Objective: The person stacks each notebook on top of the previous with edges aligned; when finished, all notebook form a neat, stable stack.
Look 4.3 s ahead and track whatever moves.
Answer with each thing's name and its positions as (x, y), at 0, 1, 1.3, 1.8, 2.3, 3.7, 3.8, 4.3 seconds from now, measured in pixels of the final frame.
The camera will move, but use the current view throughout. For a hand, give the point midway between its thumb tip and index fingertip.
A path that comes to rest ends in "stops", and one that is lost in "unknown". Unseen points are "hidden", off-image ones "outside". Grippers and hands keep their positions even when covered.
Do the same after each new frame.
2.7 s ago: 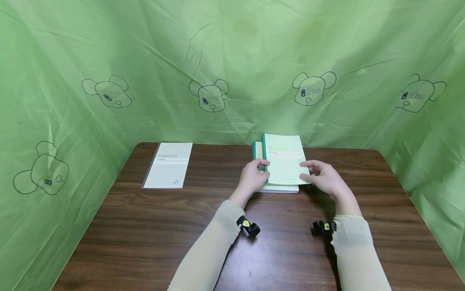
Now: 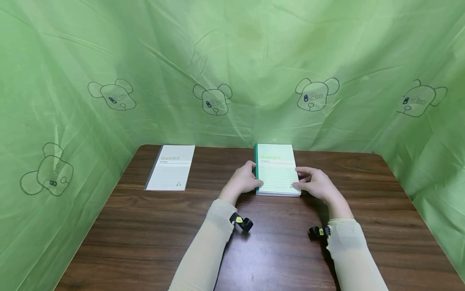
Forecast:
white notebook with grey spine: (171, 167) (171, 167) (171, 167) (171, 167) (171, 167) (195, 176) (196, 177) (202, 171)
left hand: (258, 173) (192, 174) (156, 169) (145, 171) (143, 172) (177, 184) (181, 184) (185, 178)
right hand: (294, 177) (236, 180) (220, 177) (202, 177) (196, 178) (205, 181) (208, 182) (213, 184)

